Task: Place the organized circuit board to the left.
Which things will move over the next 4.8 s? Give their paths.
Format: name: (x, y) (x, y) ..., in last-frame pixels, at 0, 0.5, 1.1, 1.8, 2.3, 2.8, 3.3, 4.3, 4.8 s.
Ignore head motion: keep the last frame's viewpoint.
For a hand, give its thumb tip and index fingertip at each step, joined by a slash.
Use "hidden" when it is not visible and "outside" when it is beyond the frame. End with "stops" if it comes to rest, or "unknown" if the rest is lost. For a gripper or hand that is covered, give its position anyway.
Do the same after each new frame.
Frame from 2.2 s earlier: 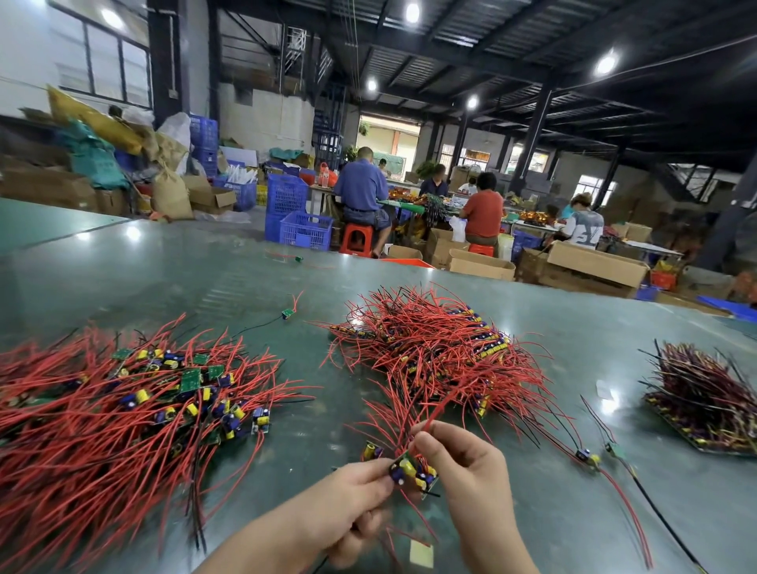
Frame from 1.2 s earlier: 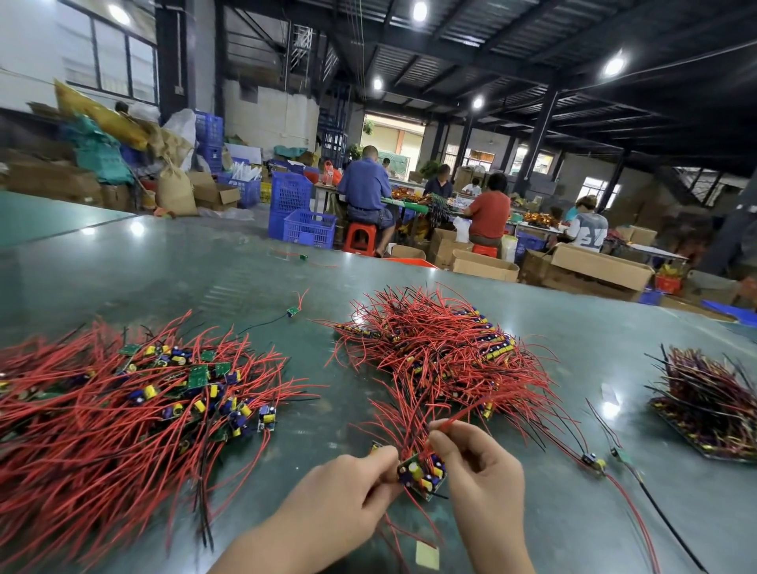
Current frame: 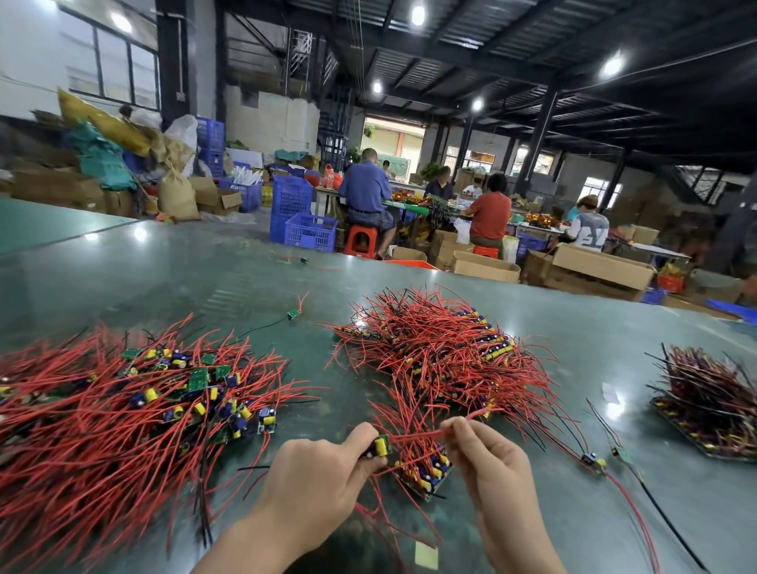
small circuit board with red and black wires: (377, 447) (369, 451) (359, 445) (358, 445) (265, 408) stops
small circuit board with red and black wires: hidden hidden (347, 476) (347, 476) (347, 476) (326, 437) (395, 469) (390, 476) (371, 456)
left hand: (377, 456)/(364, 450) (368, 469)/(352, 457) (362, 463)/(347, 442) (358, 455)/(347, 439) (337, 438)/(344, 407) (327, 438)/(325, 442) (398, 464)/(401, 463) (405, 444)/(411, 488) (393, 450)/(393, 469)
right hand: (450, 420)/(432, 423) (473, 418)/(458, 419) (483, 426)/(455, 437) (480, 418)/(458, 421) (466, 419)/(439, 418) (448, 430)/(430, 417) (389, 457)/(388, 443) (406, 443)/(412, 444) (408, 441)/(416, 452)

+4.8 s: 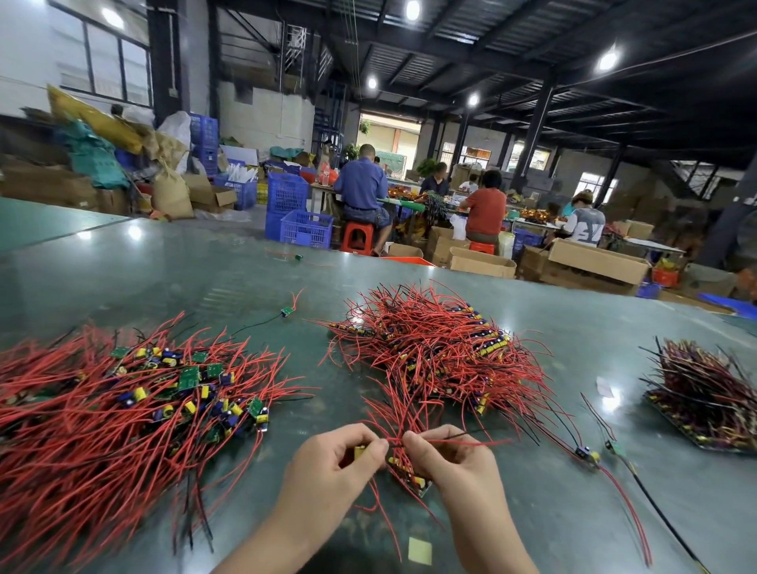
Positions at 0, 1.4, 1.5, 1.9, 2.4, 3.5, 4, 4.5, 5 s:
small circuit board with red and black wires: (361, 453) (347, 458) (340, 453) (332, 453) (333, 453) (311, 438) (307, 439) (325, 447) (340, 402)
left hand: (384, 447)/(385, 465) (378, 450)/(358, 466) (371, 444)/(348, 460) (373, 444)/(357, 438) (373, 435)/(348, 457) (357, 423)/(341, 438) (355, 425)/(337, 443) (362, 431)/(341, 451) (339, 409)/(337, 395)
right hand: (400, 437)/(408, 449) (413, 427)/(408, 427) (403, 434)/(401, 441) (424, 419)/(417, 435) (435, 417)/(438, 447) (453, 424)/(449, 419) (450, 413)/(438, 419) (472, 405)/(447, 409) (419, 425)/(399, 431)

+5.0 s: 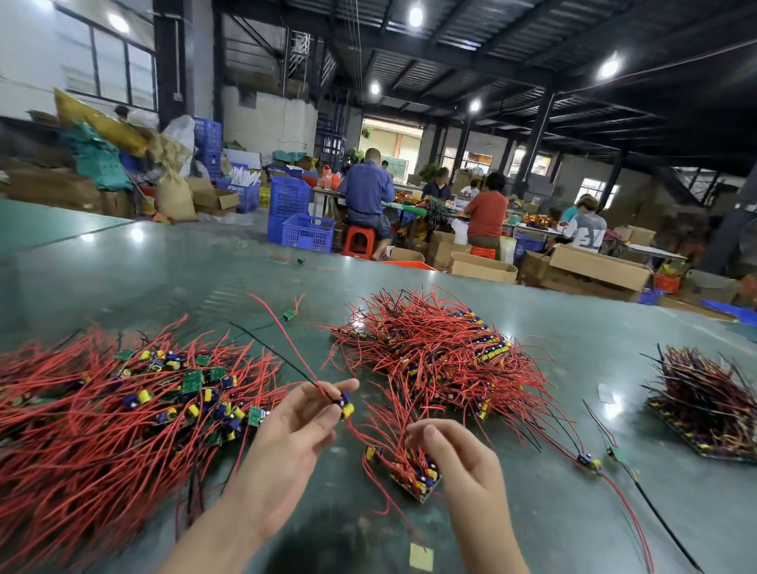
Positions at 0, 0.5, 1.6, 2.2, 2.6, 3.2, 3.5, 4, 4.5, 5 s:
small circuit board with red and black wires: (343, 406) (405, 451) (385, 456) (363, 456) (378, 472) (284, 419) (247, 398) stops
small circuit board with red and black wires: (373, 453) (373, 453) (373, 453) (373, 453) (373, 453) (373, 453) (373, 453) (362, 490) (371, 461) (382, 473)
left hand: (342, 413)/(340, 399) (412, 475)/(399, 473) (387, 440)/(394, 475) (382, 454)/(378, 478) (402, 459)/(390, 498) (274, 403)/(246, 347) (380, 553)/(379, 522) (370, 479)/(374, 468) (368, 462)/(368, 461) (392, 471)/(396, 466)
right hand: (422, 430)/(402, 436) (413, 431)/(388, 437) (441, 428)/(433, 418) (485, 414)/(482, 407) (497, 414)/(502, 405) (450, 429)/(437, 424) (439, 436)/(425, 432) (436, 437)/(421, 432) (446, 450)/(428, 433) (384, 463)/(375, 454)

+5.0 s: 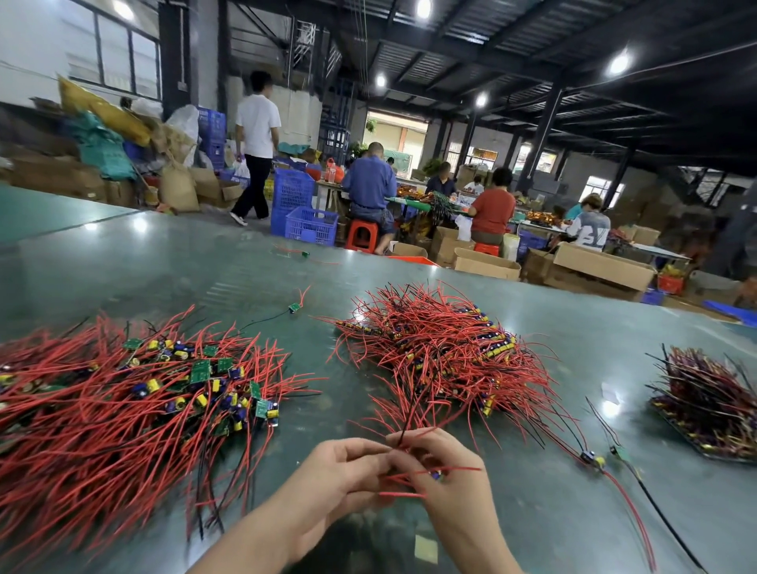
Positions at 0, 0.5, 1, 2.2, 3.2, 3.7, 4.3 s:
small circuit board with red and black wires: (390, 467) (399, 463) (389, 463) (375, 473) (381, 472) (391, 483) (357, 420)
left hand: (399, 465)/(402, 460) (391, 475)/(400, 470) (407, 455)/(406, 471) (380, 457)/(381, 491) (392, 456)/(397, 495) (413, 470)/(411, 508) (349, 418)/(353, 398)
right hand: (390, 458)/(383, 448) (403, 439)/(401, 448) (397, 447)/(400, 451) (385, 463)/(395, 471) (449, 423)/(442, 422) (479, 421)/(475, 413) (418, 446)/(413, 428)

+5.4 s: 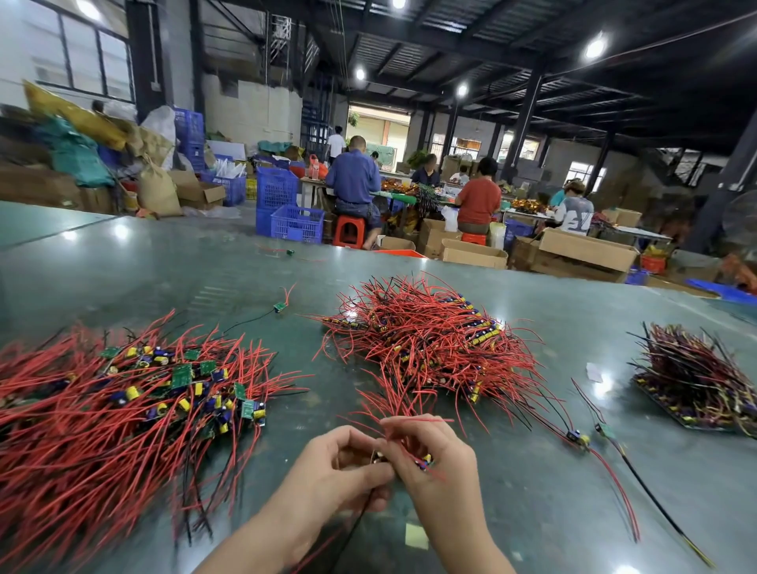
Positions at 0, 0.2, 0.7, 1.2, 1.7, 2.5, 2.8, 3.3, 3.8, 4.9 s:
small circuit board with red and black wires: (380, 459) (387, 455) (368, 475) (374, 473) (366, 461) (342, 455) (348, 463) (344, 457) (369, 463) (376, 470)
left hand: (396, 479)/(383, 457) (394, 470)/(388, 458) (383, 449)/(386, 464) (394, 450)/(376, 500) (373, 444)/(384, 476) (377, 434)/(371, 452) (383, 441)/(372, 445) (366, 438)/(355, 463) (384, 448)/(390, 472) (388, 464)/(372, 483)
right hand: (379, 441)/(375, 431) (386, 439)/(383, 426) (394, 435)/(397, 403) (428, 433)/(423, 388) (454, 401)/(445, 393) (395, 416)/(385, 416) (399, 420)/(401, 420) (407, 422)/(401, 412) (426, 413)/(422, 400) (438, 408)/(428, 403)

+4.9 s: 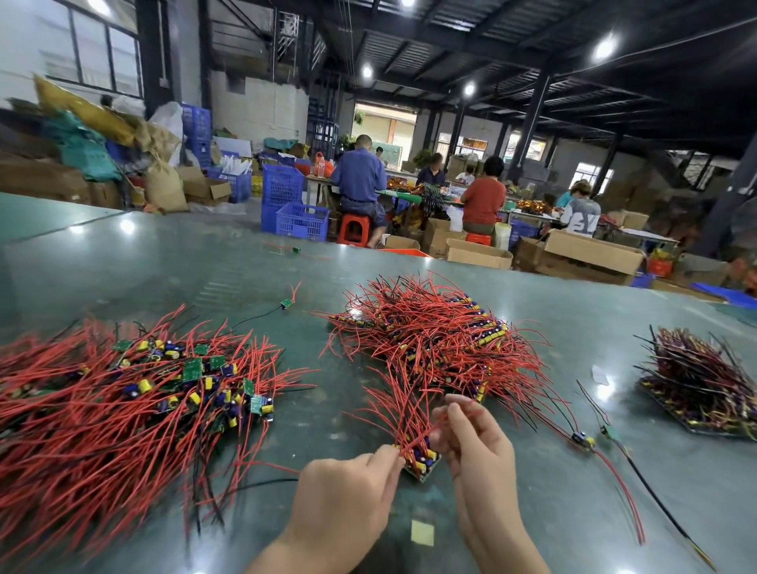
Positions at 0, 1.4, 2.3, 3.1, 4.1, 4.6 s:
small circuit board with red and black wires: (384, 466) (382, 453) (374, 451) (372, 477) (387, 466) (389, 464)
left hand: (396, 461)/(380, 480) (396, 444)/(392, 456) (387, 439)/(386, 460) (387, 457)/(385, 473) (397, 453)/(390, 462) (398, 456)/(378, 474)
right hand: (446, 407)/(436, 402) (452, 409)/(446, 393) (454, 412)/(441, 403) (408, 453)/(397, 450) (427, 425)/(407, 418) (452, 415)/(440, 402)

